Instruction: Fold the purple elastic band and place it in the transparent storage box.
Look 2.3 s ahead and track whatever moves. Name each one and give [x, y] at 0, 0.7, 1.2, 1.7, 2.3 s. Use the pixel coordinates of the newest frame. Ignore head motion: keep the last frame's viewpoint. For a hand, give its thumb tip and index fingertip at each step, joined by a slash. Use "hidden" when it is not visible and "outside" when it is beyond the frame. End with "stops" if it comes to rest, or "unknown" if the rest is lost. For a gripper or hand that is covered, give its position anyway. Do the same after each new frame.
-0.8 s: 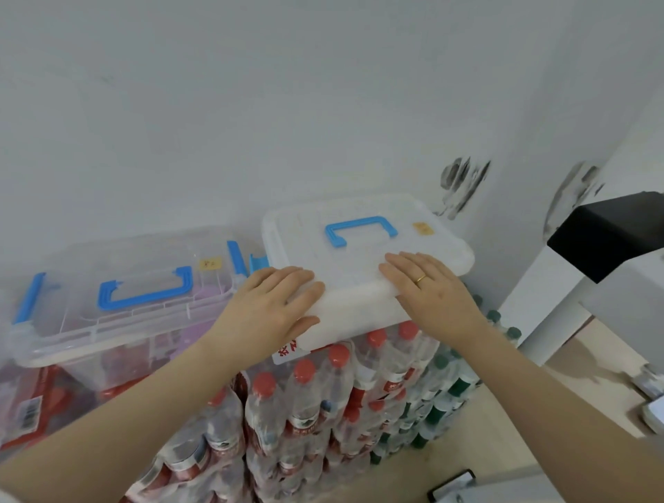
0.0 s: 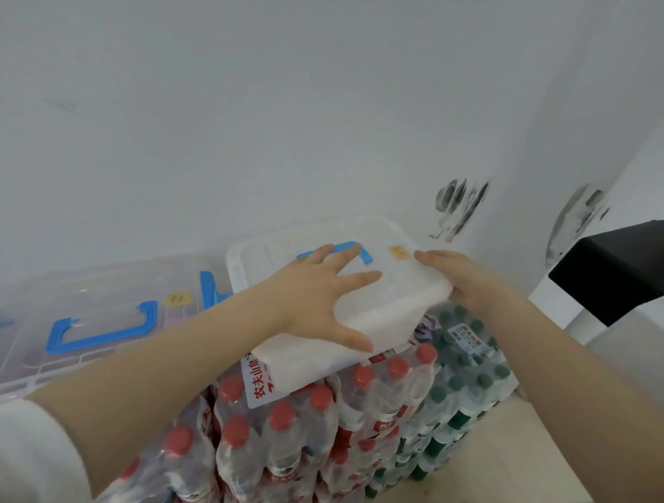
left hand: [369, 343]/[378, 275] [364, 327]/[375, 272] [250, 348]/[263, 368] [260, 306]/[247, 295] [305, 344]/[297, 287]
right hand: [412, 254]/[414, 257] [416, 242]/[415, 241] [277, 358]/[289, 328] [290, 350]/[280, 318] [354, 305]/[361, 276]

